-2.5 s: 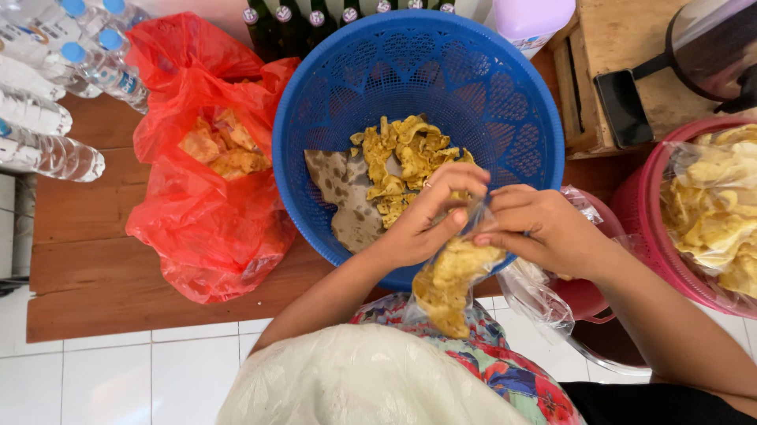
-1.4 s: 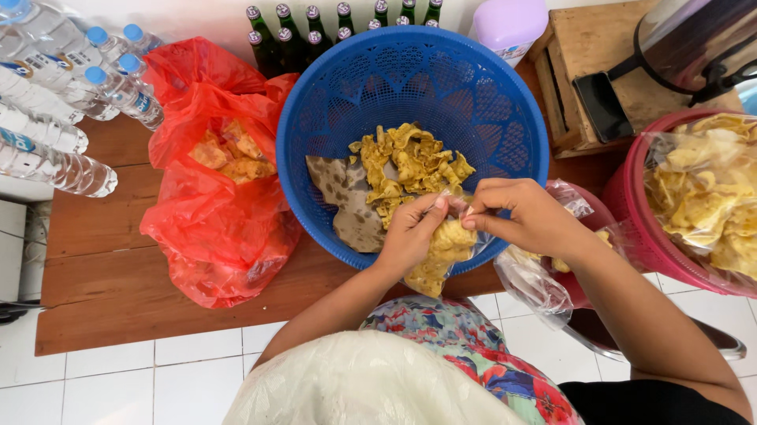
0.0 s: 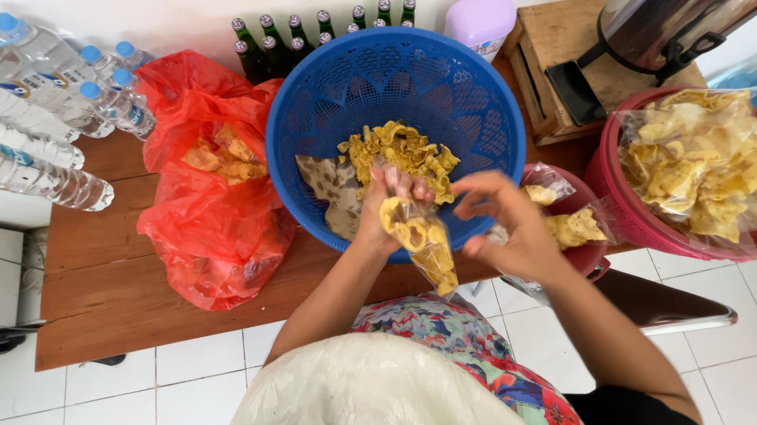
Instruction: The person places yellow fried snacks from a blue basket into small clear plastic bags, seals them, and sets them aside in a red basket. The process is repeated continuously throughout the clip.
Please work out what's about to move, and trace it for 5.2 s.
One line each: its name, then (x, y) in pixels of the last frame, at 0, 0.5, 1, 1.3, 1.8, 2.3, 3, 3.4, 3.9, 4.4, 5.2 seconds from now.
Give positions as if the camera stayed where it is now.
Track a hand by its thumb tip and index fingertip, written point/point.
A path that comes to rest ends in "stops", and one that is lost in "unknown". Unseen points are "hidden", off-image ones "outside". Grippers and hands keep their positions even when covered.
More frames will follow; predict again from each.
clear plastic bag filled with yellow snacks: (421, 242) (430, 251) (435, 253) (435, 250) (435, 236) (445, 236) (440, 220) (434, 240) (453, 236) (458, 230) (452, 222)
left hand: (367, 167)/(392, 188) (382, 195)/(409, 219) (392, 193)/(418, 205) (396, 191)/(422, 203) (406, 180)/(431, 193) (420, 183)/(449, 190) (410, 179)/(415, 175) (430, 188)/(428, 191) (448, 257)/(449, 226) (453, 243)/(450, 222) (440, 238)/(445, 218)
right hand: (462, 249)/(456, 192) (449, 263)/(458, 237) (460, 251)/(458, 234) (460, 250)/(455, 231) (482, 231)/(474, 209) (470, 198)/(471, 193) (462, 208)/(460, 197) (452, 213)/(459, 205) (468, 213)/(474, 198) (475, 204)/(478, 190) (466, 228)/(475, 189)

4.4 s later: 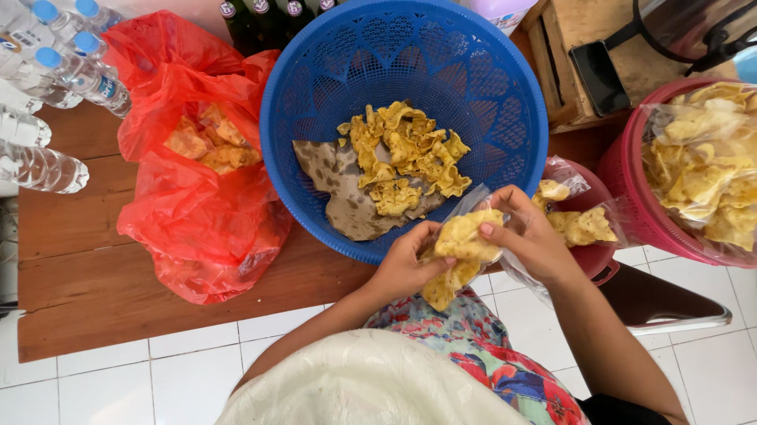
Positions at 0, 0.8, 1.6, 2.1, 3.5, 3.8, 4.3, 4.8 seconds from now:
clear plastic bag filled with yellow snacks: (461, 248) (457, 243) (468, 255) (466, 276) (455, 266) (447, 272) (446, 249) (486, 247)
left hand: (455, 260)/(454, 235) (441, 253)/(448, 232) (442, 267)/(447, 239) (444, 269)/(442, 271) (459, 226)/(451, 227) (448, 221)/(449, 223) (449, 234)/(450, 174) (504, 198)/(515, 204)
right hand: (484, 225)/(487, 206) (472, 257)/(487, 216) (481, 269)/(478, 236) (482, 276)/(471, 253) (469, 230)/(465, 216) (461, 246)/(458, 233) (480, 228)/(478, 203) (531, 214)/(541, 187)

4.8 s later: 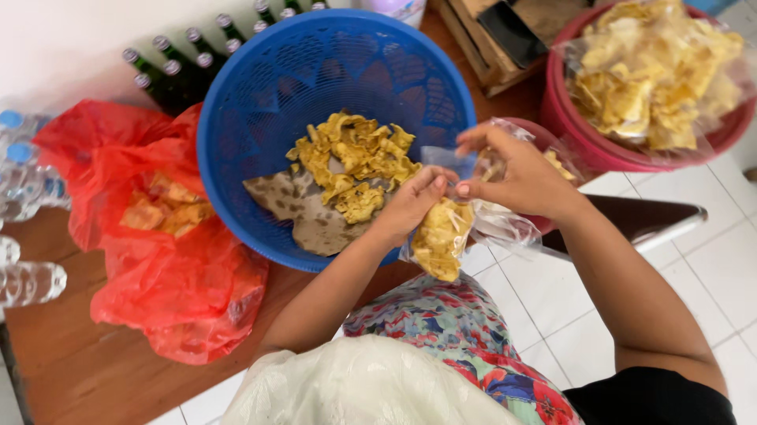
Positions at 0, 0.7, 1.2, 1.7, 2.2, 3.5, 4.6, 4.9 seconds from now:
clear plastic bag filled with yellow snacks: (441, 230) (577, 215) (593, 182) (562, 174) (508, 191) stops
small clear plastic bag: hidden hidden hidden hidden (493, 237) (510, 250) (421, 322) (410, 330)
left hand: (442, 179)/(456, 181) (540, 215)/(550, 194) (570, 206)/(551, 167) (529, 188)/(524, 166) (494, 244)/(495, 236) (478, 275)/(470, 226) (428, 291)/(411, 262) (414, 287)/(395, 259)
right hand: (464, 187)/(465, 159) (594, 152)/(599, 129) (608, 136)/(606, 111) (555, 156)/(564, 121) (500, 258)/(493, 247) (522, 259)/(521, 253) (440, 291)/(439, 282) (424, 288)/(421, 279)

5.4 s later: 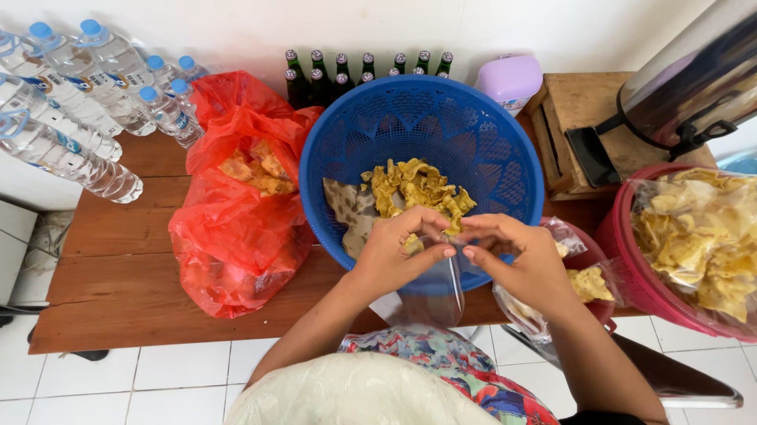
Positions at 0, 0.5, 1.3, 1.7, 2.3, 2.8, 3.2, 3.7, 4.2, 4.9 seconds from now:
small clear plastic bag: (426, 289) (425, 217) (431, 215) (433, 218) (432, 218) (435, 219) (432, 219) (429, 222) (410, 186) (444, 177)
left hand: (452, 252)/(445, 225) (457, 225)/(452, 214) (438, 225)/(449, 227) (450, 237)/(454, 232) (450, 236)/(454, 232) (449, 234)/(455, 232) (454, 234)/(452, 230) (441, 228)/(436, 224) (425, 208)/(433, 207) (431, 170)/(437, 176)
right hand: (470, 255)/(466, 226) (461, 225)/(466, 208) (461, 238)/(459, 229) (461, 243)/(460, 234) (462, 245)/(461, 238) (462, 245)/(463, 239) (454, 244)/(460, 238) (449, 223)/(453, 226) (472, 190)/(463, 185) (459, 215)/(447, 189)

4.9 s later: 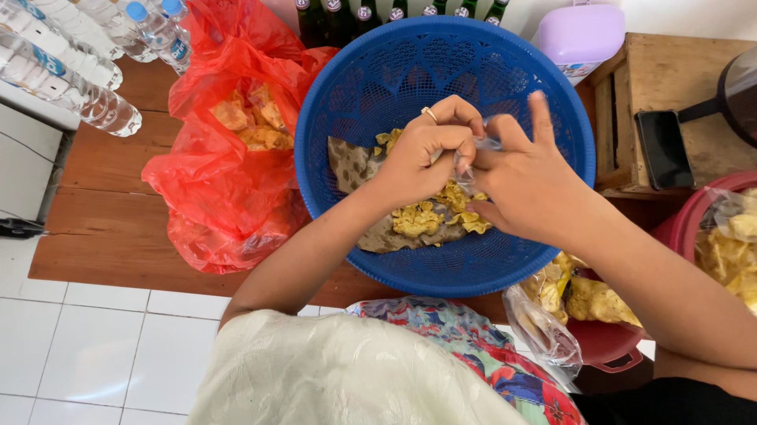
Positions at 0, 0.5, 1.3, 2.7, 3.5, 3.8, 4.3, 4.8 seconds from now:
small clear plastic bag: (471, 163) (468, 155) (408, 164) (441, 269) (442, 209) (451, 231) (473, 254) (454, 228)
large yellow fried snack piece: hidden hidden hidden (501, 208) (565, 236) (565, 217) (564, 188) (563, 163)
curled yellow fried snack piece: hidden hidden hidden (459, 233) hidden hidden hidden (519, 178)
left hand: (456, 154)/(460, 164) (453, 210)/(462, 113) (409, 201)/(412, 147) (441, 265)/(472, 224) (451, 233)/(441, 174) (449, 265)/(457, 195) (446, 286)/(500, 224) (437, 254)/(462, 190)
right hand: (481, 209)/(472, 177) (455, 200)/(433, 181) (496, 239)/(479, 226) (509, 178)/(493, 170) (545, 198)/(513, 192) (505, 236)/(491, 227) (529, 241)/(511, 234) (589, 155)/(591, 114)

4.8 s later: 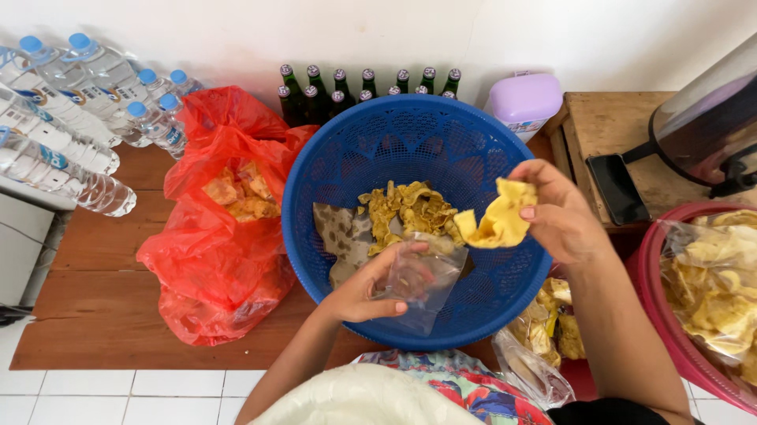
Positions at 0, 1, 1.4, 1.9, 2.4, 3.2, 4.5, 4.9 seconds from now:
small clear plastic bag: (421, 281) (437, 284) (434, 298) (423, 278) (427, 284) (419, 272) (440, 302) (418, 320)
large yellow fried snack piece: (506, 215) (466, 223) (448, 233) (437, 250) (447, 261) (475, 267) (464, 285) (475, 311)
curled yellow fried snack piece: (472, 230) (439, 256) (426, 259) (418, 271) (432, 276) (421, 262) (427, 273) (424, 300)
left hand: (407, 307)/(425, 245) (427, 297)/(436, 245) (424, 279)/(437, 244) (436, 294)/(436, 251) (446, 300)/(432, 271) (429, 294)/(415, 243) (420, 269)/(412, 259) (426, 284)/(417, 280)
right hand: (524, 207)/(521, 173) (469, 242)/(439, 200) (445, 249)/(427, 216) (452, 272)/(436, 227) (451, 292)/(428, 237) (446, 248)/(440, 229) (444, 267)/(438, 259) (457, 290)/(455, 283)

